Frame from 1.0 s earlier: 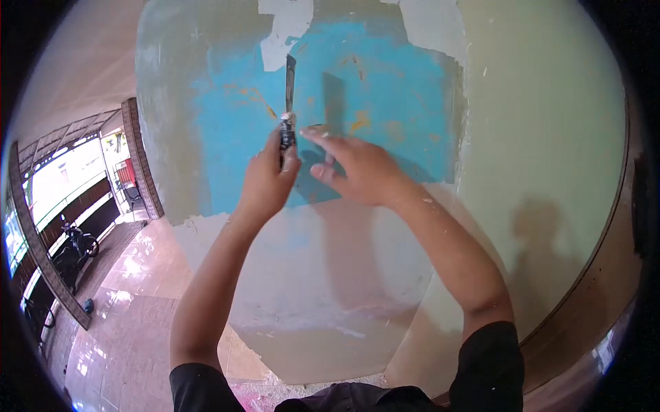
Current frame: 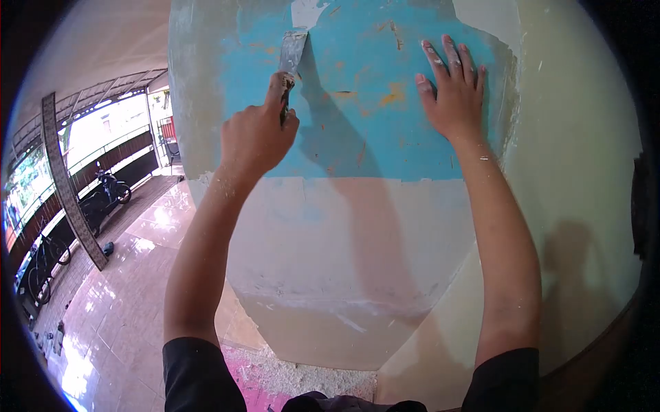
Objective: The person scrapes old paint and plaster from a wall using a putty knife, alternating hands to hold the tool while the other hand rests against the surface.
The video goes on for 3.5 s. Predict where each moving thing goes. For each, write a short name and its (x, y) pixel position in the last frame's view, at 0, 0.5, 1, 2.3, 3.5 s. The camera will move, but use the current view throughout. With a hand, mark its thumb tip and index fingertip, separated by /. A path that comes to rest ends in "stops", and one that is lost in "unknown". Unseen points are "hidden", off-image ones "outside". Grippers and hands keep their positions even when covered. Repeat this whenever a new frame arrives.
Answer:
metal putty knife with black handle: (289, 75) (293, 75) (287, 63) (308, 67) (361, 97)
left hand: (286, 115)/(280, 75) (289, 110)/(282, 71) (282, 101)/(276, 58) (306, 104)/(300, 65) (356, 154)/(341, 97)
right hand: (422, 76)/(426, 44) (421, 76)/(425, 45) (424, 77)/(428, 46) (431, 86)/(437, 56) (363, 116)/(373, 78)

